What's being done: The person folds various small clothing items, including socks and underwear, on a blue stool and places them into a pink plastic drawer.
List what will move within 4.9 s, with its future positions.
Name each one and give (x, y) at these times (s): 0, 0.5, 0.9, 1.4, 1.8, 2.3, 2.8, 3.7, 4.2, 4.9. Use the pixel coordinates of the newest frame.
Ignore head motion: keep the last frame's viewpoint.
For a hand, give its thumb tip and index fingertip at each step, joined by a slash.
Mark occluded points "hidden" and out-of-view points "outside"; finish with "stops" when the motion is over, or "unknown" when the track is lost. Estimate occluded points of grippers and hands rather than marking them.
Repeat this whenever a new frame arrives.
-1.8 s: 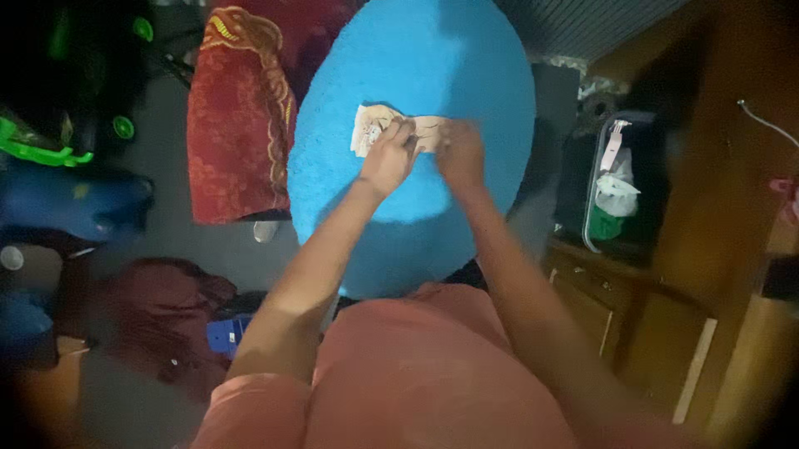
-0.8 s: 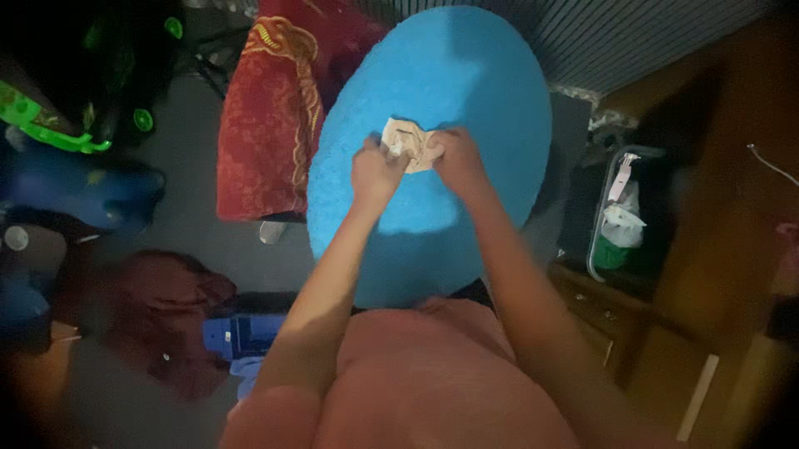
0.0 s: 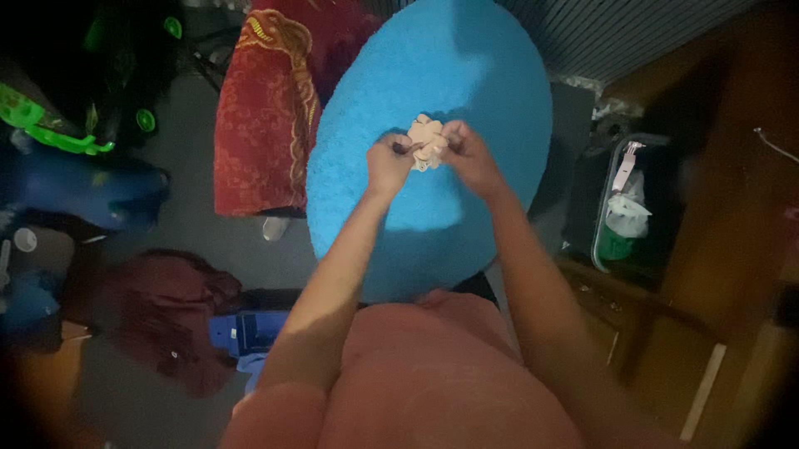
beige patterned underwear: (427, 142) (433, 144) (424, 136) (434, 137) (433, 141) (514, 191) (657, 408) outside hidden hidden
left hand: (414, 148)/(409, 143) (421, 146)/(421, 145) (414, 145)/(420, 139) (411, 133)/(419, 135) (411, 159)/(411, 159) (509, 217)/(501, 214) (654, 401)/(635, 369) outside outside (795, 306)/(794, 297)
right hand: (439, 149)/(443, 141) (445, 153)/(447, 144) (434, 150)/(431, 142) (418, 145)/(429, 118) (418, 146)/(442, 126) (498, 196)/(540, 167) (651, 435)/(693, 433) outside outside outside

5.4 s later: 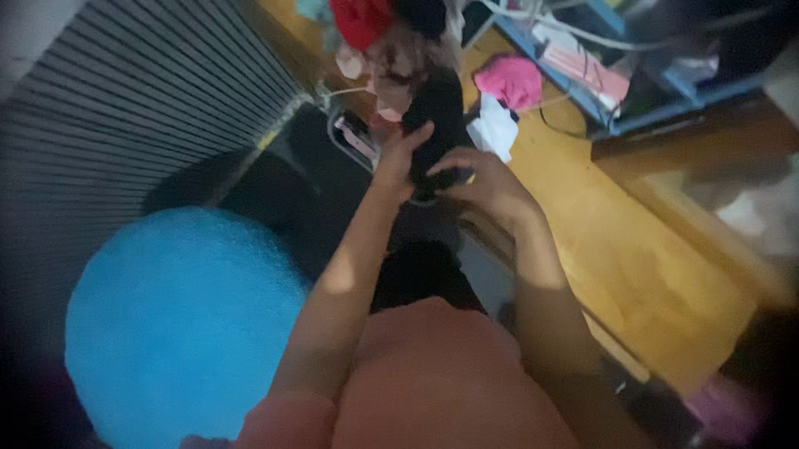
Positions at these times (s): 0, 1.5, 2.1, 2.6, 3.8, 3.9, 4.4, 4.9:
plain black underwear: (436, 131) outside outside outside (102, 394) (95, 391) (103, 376) (120, 415)
left hand: (418, 117)/(434, 114) outside outside outside (192, 385)/(178, 399) (187, 368)/(178, 383) (175, 374)/(180, 373) (166, 441)/outside
right hand: (443, 190)/(437, 168) outside (36, 444)/(45, 406) (9, 289)/(6, 273) (149, 433)/(139, 426) (142, 427)/(134, 415) (171, 383)/(168, 383) (84, 390)/(72, 399)

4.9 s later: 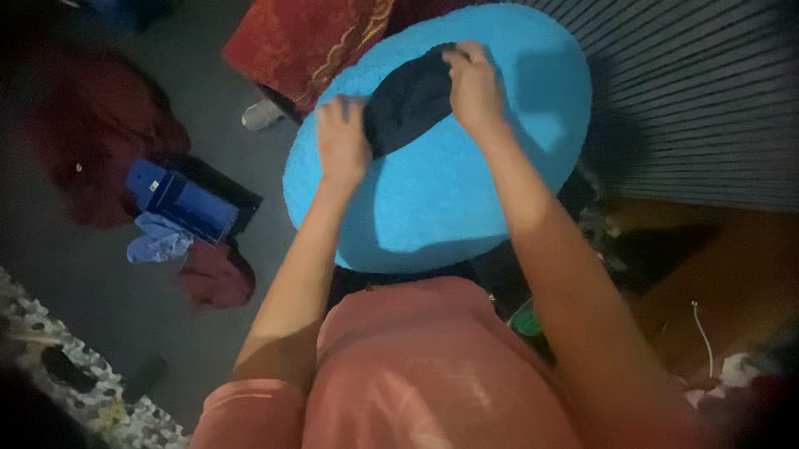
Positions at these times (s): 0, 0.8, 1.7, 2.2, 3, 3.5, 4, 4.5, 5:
plain black underwear: (409, 100) (406, 116) (375, 133) (374, 128) (395, 130) (397, 131) (396, 131) (405, 132) (482, 179)
left hand: (361, 136)/(353, 104) (396, 149)/(393, 141) (369, 145)/(353, 134) (367, 134)/(353, 123) (379, 125)/(379, 121) (384, 130)/(384, 123) (385, 131)/(386, 125) (379, 127)/(381, 126) (454, 190)/(453, 190)
right hand: (454, 72)/(445, 56) (452, 90)/(466, 69) (395, 141)/(387, 120) (391, 146)/(387, 126) (406, 136)/(399, 118) (414, 131)/(407, 117) (394, 131)/(397, 108) (400, 133)/(415, 118) (464, 182)/(516, 153)

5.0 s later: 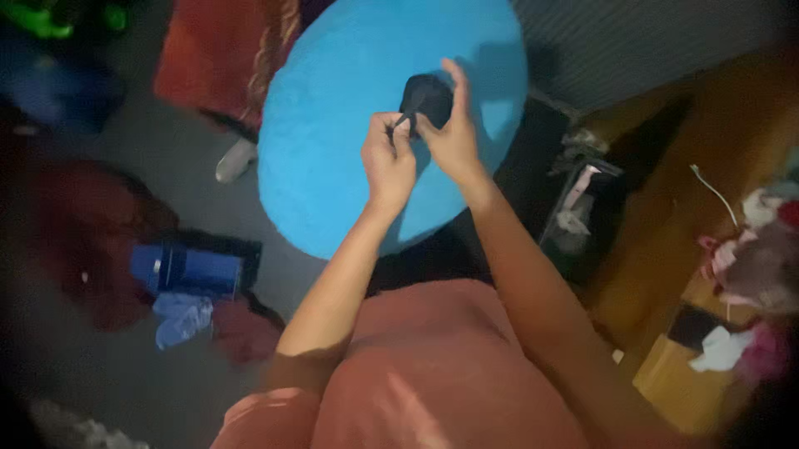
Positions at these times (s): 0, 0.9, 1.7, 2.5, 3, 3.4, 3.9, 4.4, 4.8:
plain black underwear: (427, 102) (688, 330) (654, 444) (659, 440) stops
black underwear with lettered waistband: hidden hidden hidden outside outside (790, 382) (698, 415) stops
red underwear: (789, 215) (789, 215) (789, 215) (789, 215) (789, 215) outside outside (660, 259) (557, 170)
left hand: (404, 121)/(404, 122) (692, 327)/(669, 288) (633, 420)/(637, 406) outside outside outside outside (690, 262)/(694, 248) (563, 160)/(569, 151)
right hand: (415, 117)/(448, 67) (694, 360)/(738, 346) (643, 434)/outside outside outside (769, 381)/outside outside (616, 280)/(639, 270) (597, 211)/(570, 181)

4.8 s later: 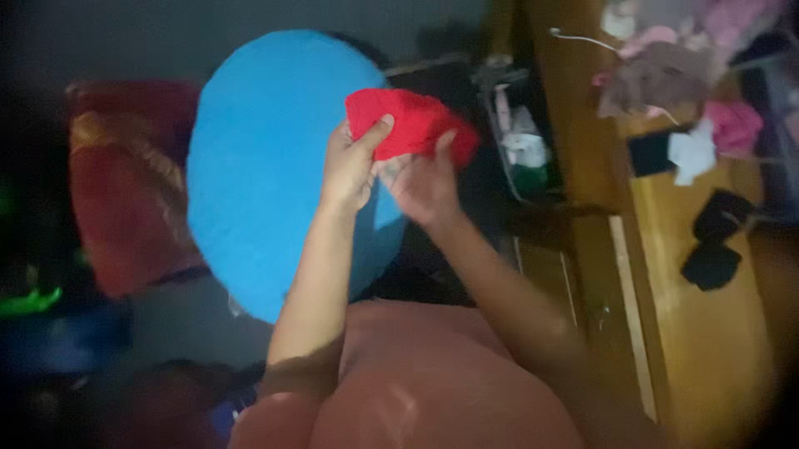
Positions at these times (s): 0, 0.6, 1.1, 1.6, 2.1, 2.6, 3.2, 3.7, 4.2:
red underwear: (409, 125) (262, 182) (266, 185) (249, 191) (251, 193) (254, 194) (257, 193) (260, 191) (252, 173)
left hand: (386, 120)/(388, 109) (243, 193)/(234, 188) (246, 193)/(235, 193) (246, 200)/(231, 192) (240, 200)/(235, 190) (253, 196)/(253, 192) (252, 197)/(252, 198) (253, 180)/(259, 184) (247, 175)/(264, 182)
right hand: (450, 132)/(407, 129) (302, 171)/(291, 155) (287, 177)/(303, 173) (258, 202)/(269, 172) (249, 205)/(263, 180) (245, 200)/(258, 177) (253, 194)/(262, 176) (261, 199)/(260, 176) (232, 184)/(266, 157)

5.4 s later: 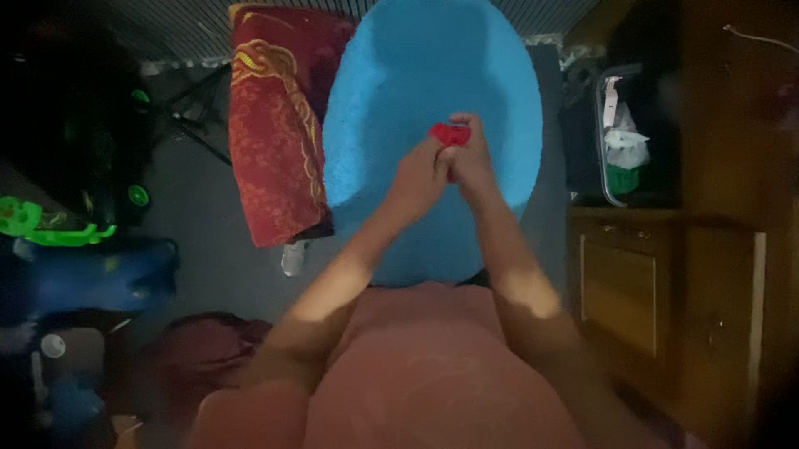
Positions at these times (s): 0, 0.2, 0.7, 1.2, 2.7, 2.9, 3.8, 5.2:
red underwear: (449, 135) (462, 139) (526, 136) (709, 157) outside outside outside hidden
light lavender-grey underwear: hidden hidden hidden hidden hidden hidden outside (431, 169)
left hand: (450, 148)/(442, 149) (444, 132)/(441, 149) (524, 158)/(510, 166) (709, 168)/(683, 165) outside outside outside (403, 192)/(376, 186)
right hand: (443, 135)/(456, 114) (459, 155)/(466, 106) (518, 147)/(550, 122) (694, 197)/(776, 166) outside outside outside (493, 122)/(479, 127)

